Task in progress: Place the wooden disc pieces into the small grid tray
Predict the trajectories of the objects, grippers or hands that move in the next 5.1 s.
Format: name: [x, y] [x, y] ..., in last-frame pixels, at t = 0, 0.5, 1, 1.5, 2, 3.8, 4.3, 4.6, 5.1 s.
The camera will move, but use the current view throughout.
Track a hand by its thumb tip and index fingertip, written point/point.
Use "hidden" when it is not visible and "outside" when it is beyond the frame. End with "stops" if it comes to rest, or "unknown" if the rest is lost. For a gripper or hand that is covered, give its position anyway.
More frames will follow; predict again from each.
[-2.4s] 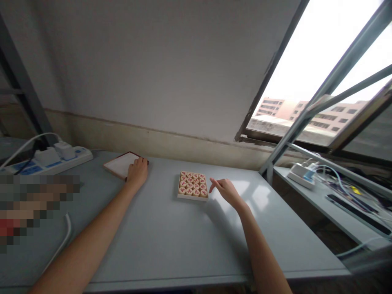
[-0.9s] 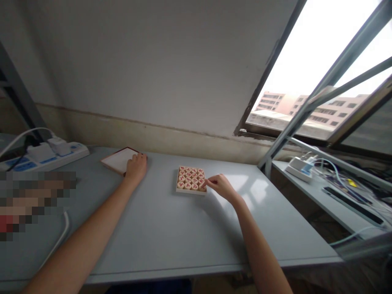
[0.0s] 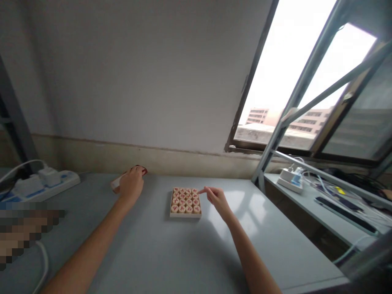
yellow and red box lid with white interior: [126, 179] [193, 181] [188, 195] [186, 201] [187, 202] [178, 186] [148, 184] [130, 182] [101, 179]
left hand: [140, 173]/[143, 171] [183, 166]/[182, 167] [178, 175]/[179, 178] [177, 186]/[173, 186] [175, 188]/[175, 182] [162, 177]/[165, 171] unknown
right hand: [205, 186]/[198, 194] [209, 186]/[204, 197] [201, 189]/[202, 201] [200, 193]/[199, 204] [199, 193]/[198, 201] [185, 207]/[196, 184] [202, 190]/[207, 177] [201, 190]/[203, 178] [205, 185]/[201, 182]

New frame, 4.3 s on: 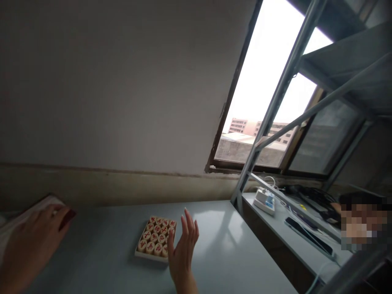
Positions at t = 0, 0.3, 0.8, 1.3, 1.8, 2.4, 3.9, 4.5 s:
yellow and red box lid with white interior: [101, 239] [75, 240] [29, 241] stops
wooden chess disc: hidden hidden hidden hidden [173, 222] hidden [174, 226] [184, 223]
right hand: [175, 233]/[181, 218] [174, 231]/[178, 217] [181, 220]/[178, 214] [174, 217]/[169, 218] [170, 223]/[170, 217] [170, 224]/[167, 222] [176, 227]/[178, 225] [180, 224]/[181, 225]

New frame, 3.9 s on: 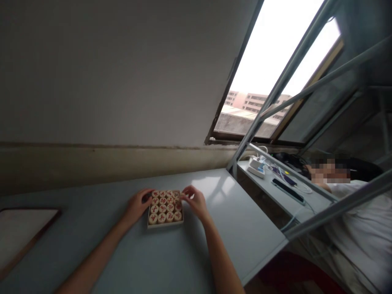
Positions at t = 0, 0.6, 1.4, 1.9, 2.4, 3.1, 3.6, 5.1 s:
wooden chess disc: [180, 195] [189, 192] [199, 188] [206, 186] stops
wooden chess disc: [178, 207] [178, 207] [185, 203] [193, 203] [200, 200] [211, 196] stops
wooden chess disc: [178, 216] [178, 216] [178, 216] [178, 216] [178, 216] [198, 213] hidden [214, 201]
right hand: [182, 196]/[184, 194] [186, 193]/[186, 194] [185, 204]/[187, 202] [194, 199]/[198, 198] [178, 220]/[178, 214] [199, 208]/[202, 205] [184, 197]/[182, 187] [179, 194]/[177, 191]

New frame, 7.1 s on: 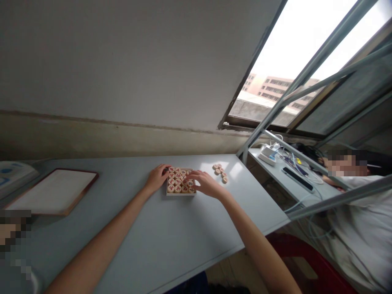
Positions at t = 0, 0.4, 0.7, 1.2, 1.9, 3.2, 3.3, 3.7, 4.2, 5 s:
wooden chess disc: [186, 182] [191, 180] [216, 176] [220, 176] [220, 176] [220, 176] [220, 176] [220, 176] [220, 176] hidden
wooden chess disc: hidden hidden [186, 190] [186, 189] [194, 183] [223, 180] stops
wooden chess disc: hidden hidden hidden hidden hidden hidden hidden hidden [180, 171] [212, 168]
right hand: [193, 185]/[186, 179] [191, 183]/[191, 178] [218, 176]/[217, 172] [189, 190]/[183, 186] [195, 184]/[194, 178] [221, 181]/[224, 171] [221, 181]/[225, 171] [195, 177]/[188, 168] [185, 172]/[180, 169] [186, 178]/[180, 172]

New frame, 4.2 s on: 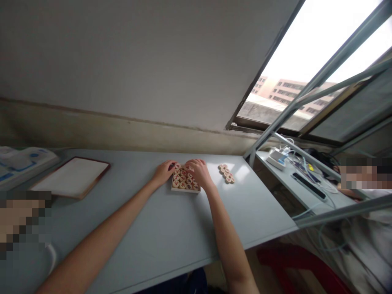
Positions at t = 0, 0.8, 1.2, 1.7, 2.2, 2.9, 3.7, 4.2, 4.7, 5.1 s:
wooden chess disc: [186, 167] [217, 167] [217, 167] [217, 167] [217, 167] [217, 167] [217, 167] [217, 167] [217, 167] hidden
wooden chess disc: hidden hidden [188, 173] [199, 167] [214, 170] [221, 171] [221, 171] [221, 171] [221, 171] hidden
wooden chess disc: hidden hidden hidden hidden hidden [189, 175] [205, 180] [220, 175] stops
wooden chess disc: hidden hidden hidden hidden hidden hidden hidden hidden [185, 185] [207, 185]
right hand: [190, 169]/[185, 165] [191, 175]/[185, 169] [189, 176]/[185, 172] [199, 167]/[197, 162] [215, 170]/[210, 168] [191, 179]/[189, 172] [208, 184]/[202, 182] [218, 182]/[212, 177] [184, 188]/[184, 183] [209, 188]/[208, 184]

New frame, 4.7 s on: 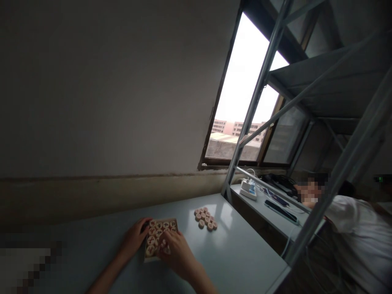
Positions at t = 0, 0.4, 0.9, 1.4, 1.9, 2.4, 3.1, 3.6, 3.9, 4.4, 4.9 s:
wooden chess disc: [161, 249] [187, 241] [208, 233] hidden hidden hidden hidden hidden hidden hidden hidden
wooden chess disc: hidden hidden hidden hidden hidden hidden [155, 227] [154, 224] [185, 211] [203, 216] [203, 216]
right hand: [161, 254]/[160, 247] [190, 244]/[188, 240] [210, 232]/[209, 224] [206, 231]/[208, 213] [194, 221]/[194, 207] [203, 216]/[199, 211] [197, 211]/[196, 197] [157, 226]/[154, 222] [184, 212]/[184, 209] [169, 231]/[165, 222] [156, 235]/[157, 226]

